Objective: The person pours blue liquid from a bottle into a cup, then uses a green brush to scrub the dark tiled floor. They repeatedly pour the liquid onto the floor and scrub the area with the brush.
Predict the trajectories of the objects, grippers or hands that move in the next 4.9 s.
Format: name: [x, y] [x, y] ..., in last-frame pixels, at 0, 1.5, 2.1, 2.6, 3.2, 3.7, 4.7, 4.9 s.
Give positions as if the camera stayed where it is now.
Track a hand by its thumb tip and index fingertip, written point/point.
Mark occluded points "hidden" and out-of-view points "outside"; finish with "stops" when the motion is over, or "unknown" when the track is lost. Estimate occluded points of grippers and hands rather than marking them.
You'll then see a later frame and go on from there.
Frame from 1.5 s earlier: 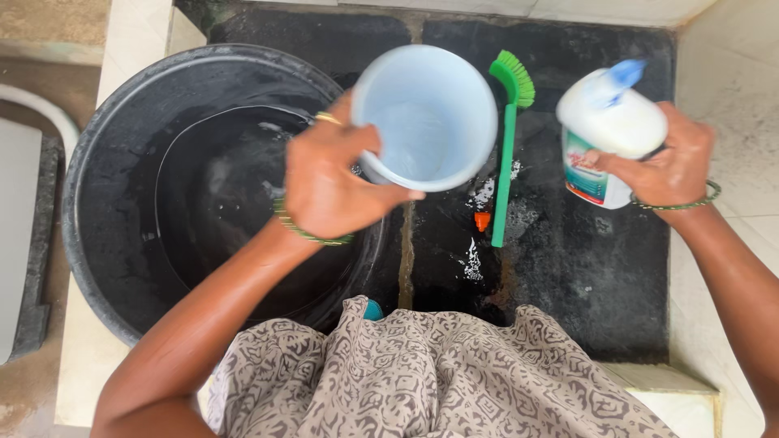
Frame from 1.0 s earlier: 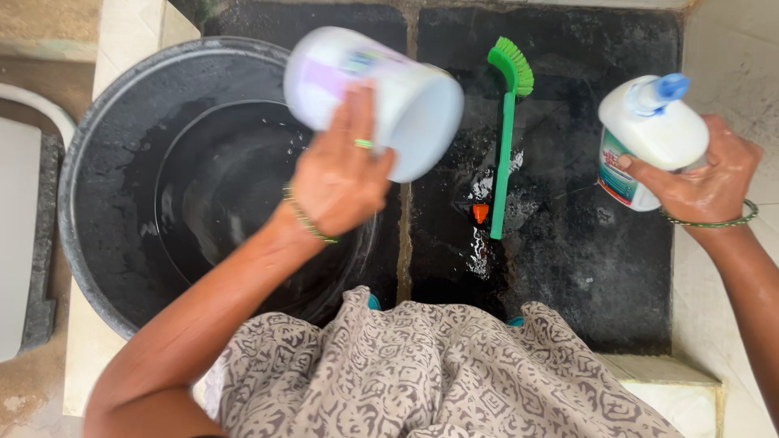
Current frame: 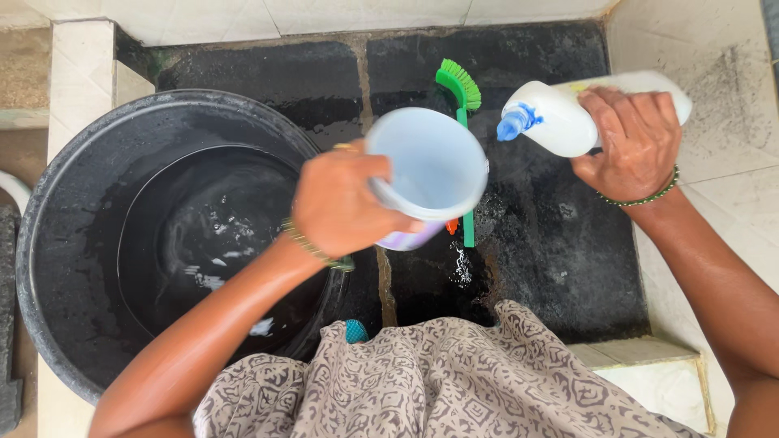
pale blue plastic cup with purple label: [424, 173] [486, 187] [468, 190] [487, 191] [442, 210] [469, 203] [449, 192] [455, 197]
white cleaner bottle with blue nozzle: [596, 113] [657, 66] [646, 73] [649, 89] [569, 188] [556, 215] [571, 227] [571, 227]
left hand: [413, 225]/[387, 189] [460, 242]/[442, 213] [447, 244]/[425, 218] [467, 243]/[448, 217] [431, 253]/[412, 231] [448, 243]/[429, 224] [429, 234]/[414, 215] [429, 243]/[425, 205]
right hand: [580, 134]/[586, 94] [663, 73]/[662, 66] [677, 66]/[670, 66] [628, 113]/[653, 81] [559, 197]/[582, 180] [551, 221]/[574, 212] [476, 236]/[469, 189] [480, 230]/[485, 214]

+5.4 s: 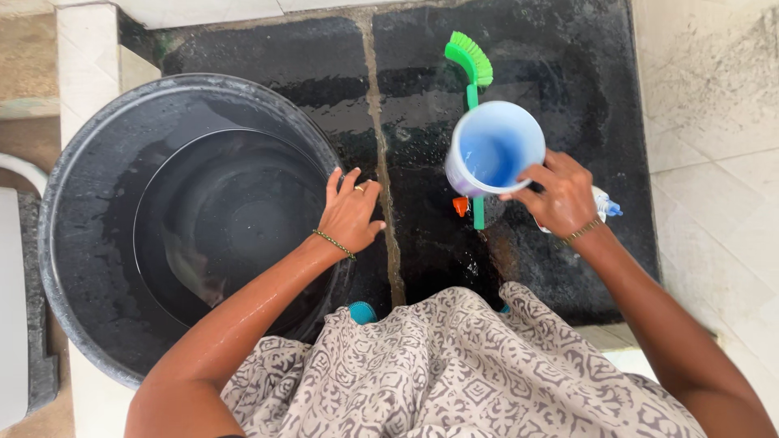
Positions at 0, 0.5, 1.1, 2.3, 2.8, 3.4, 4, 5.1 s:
pale blue plastic cup with purple label: [495, 151] [480, 151] [471, 164] [466, 154] [528, 141] [707, 71] [532, 99] [575, 97]
green long-handled scrub brush: [472, 95] [472, 95] [472, 95] [663, 79] [765, 133] outside outside outside
left hand: [383, 228]/[378, 189] [407, 226]/[404, 170] [444, 206]/[436, 183] [439, 201]/[430, 178] [523, 168]/[522, 129] [702, 102]/[694, 67] [530, 135]/[508, 111] [615, 111]/[624, 95]
right hand: [500, 198]/[518, 184] [492, 195]/[508, 180] [486, 204]/[498, 193] [635, 141]/[649, 111] [673, 235]/[693, 207] [704, 238]/[735, 215] [698, 261]/[723, 240] [690, 253]/[706, 234]

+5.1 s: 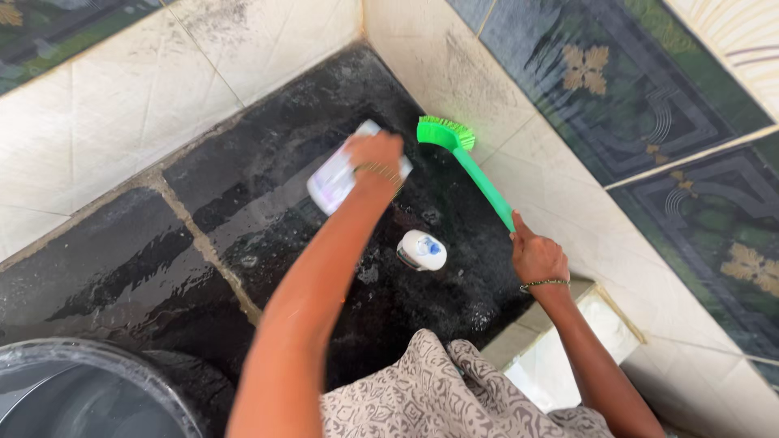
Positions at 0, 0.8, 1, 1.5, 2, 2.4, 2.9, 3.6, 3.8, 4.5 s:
pale blue plastic cup with purple label: [353, 170] [334, 193] [313, 220] [296, 220] [305, 221] [315, 221] [307, 222] [313, 230] [306, 228] [315, 230]
green long-handled scrub brush: [475, 173] [475, 105] [449, 150] [445, 162] [470, 168] [460, 186] [481, 183] [478, 170] [473, 194] [478, 188]
left hand: [389, 164]/[388, 148] [348, 217]/[324, 196] [328, 246]/[301, 228] [313, 251]/[284, 237] [322, 249]/[294, 237] [330, 249]/[303, 236] [321, 253]/[295, 242] [326, 257]/[302, 246] [323, 260]/[296, 251] [329, 260]/[304, 247]
right hand: [513, 238]/[515, 215] [517, 199]/[524, 174] [486, 203]/[490, 182] [493, 208]/[496, 189] [511, 212]/[515, 199] [495, 220]/[499, 208] [525, 231]/[528, 216] [519, 232]/[528, 216] [510, 238]/[517, 222] [521, 236]/[526, 220]

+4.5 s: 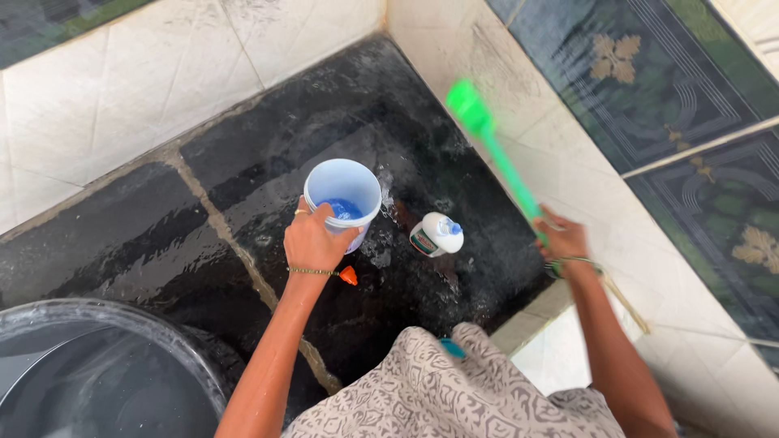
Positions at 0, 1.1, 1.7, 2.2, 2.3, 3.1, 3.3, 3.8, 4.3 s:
pale blue plastic cup with purple label: [342, 200] [379, 140] [315, 230] [353, 230] [351, 234] [336, 244] [333, 240] [339, 237] [358, 243]
green long-handled scrub brush: [504, 164] [562, 164] [576, 260] [594, 297] [580, 315] [606, 315] [516, 218] [548, 251] [569, 278]
left hand: [355, 229]/[331, 216] [388, 186]/[356, 155] [327, 268]/[294, 257] [359, 272]/[331, 256] [355, 277]/[327, 262] [340, 282]/[313, 270] [339, 282]/[311, 271] [341, 283]/[319, 268] [357, 287]/[336, 271]
right hand: [537, 218]/[541, 204] [594, 262]/[604, 242] [597, 334]/[607, 318] [618, 367]/[627, 351] [604, 367]/[611, 354] [639, 379]/[645, 366] [541, 263]/[543, 250] [571, 309]/[578, 299] [592, 347]/[601, 335]

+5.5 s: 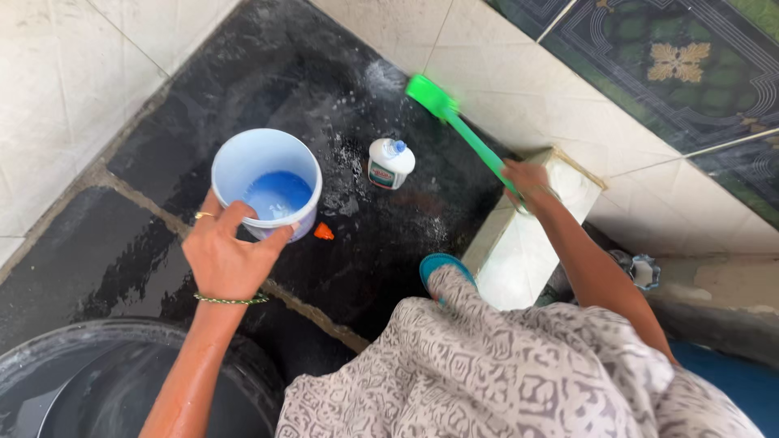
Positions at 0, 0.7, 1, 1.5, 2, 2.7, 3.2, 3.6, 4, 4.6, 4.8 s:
pale blue plastic cup with purple label: [268, 183] [256, 190] [258, 192] [287, 198] [271, 203] [260, 229] [107, 221] [66, 75] [144, 76] outside outside
green long-handled scrub brush: [469, 135] [510, 106] [474, 151] [478, 152] [455, 183] stops
left hand: [283, 229]/[254, 221] [274, 236]/[244, 227] [277, 233]/[245, 227] [302, 244]/[270, 226] [288, 261]/[257, 246] [172, 317]/[152, 316] [147, 334]/[156, 335] [148, 338]/[158, 340] [140, 338]/[154, 340] stops
right hand: [503, 169]/[503, 163] [550, 187]/[557, 171] [501, 192]/[506, 184] [512, 207]/[517, 185] [336, 245]/[295, 207] [288, 235]/[291, 202] [83, 231]/[62, 205] [67, 81]/[61, 28] [169, 94]/[153, 52] outside outside

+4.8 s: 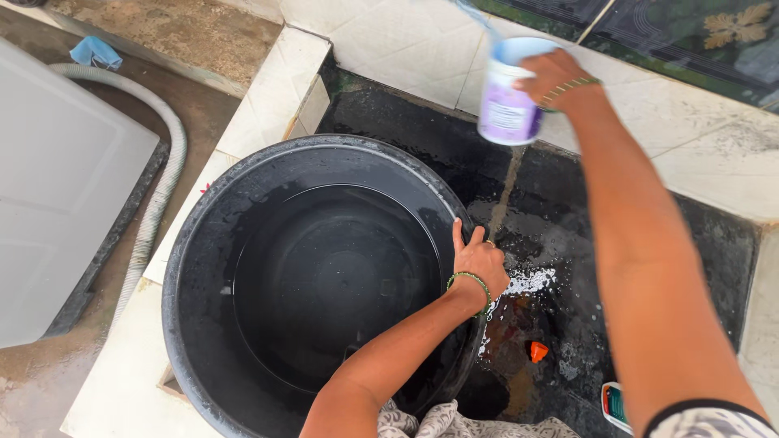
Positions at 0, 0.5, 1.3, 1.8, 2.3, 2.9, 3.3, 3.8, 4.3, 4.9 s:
pale blue plastic cup with purple label: [519, 91] [672, 211] [570, 119] [581, 113] [702, 298] [686, 360] [633, 353] [616, 343] [635, 349] [634, 355]
white cleaner bottle with blue nozzle: [617, 406] [617, 406] [617, 406] [617, 406] [617, 406] [617, 406] [652, 414] [674, 401] outside outside
left hand: [497, 267]/[492, 271] [499, 269]/[495, 276] [497, 265]/[492, 271] [504, 260]/[499, 258] [557, 293]/[552, 239] [644, 392]/[646, 366] [604, 389]/[590, 360] [588, 380]/[582, 352] [601, 374]/[603, 352] [595, 371]/[603, 358]
right hand: [518, 86]/[522, 74] [677, 223]/[690, 205] [548, 93]/[551, 76] [564, 102]/[572, 83] [725, 357]/[727, 347] outside [665, 431]/outside [722, 426]/[737, 418] outside outside

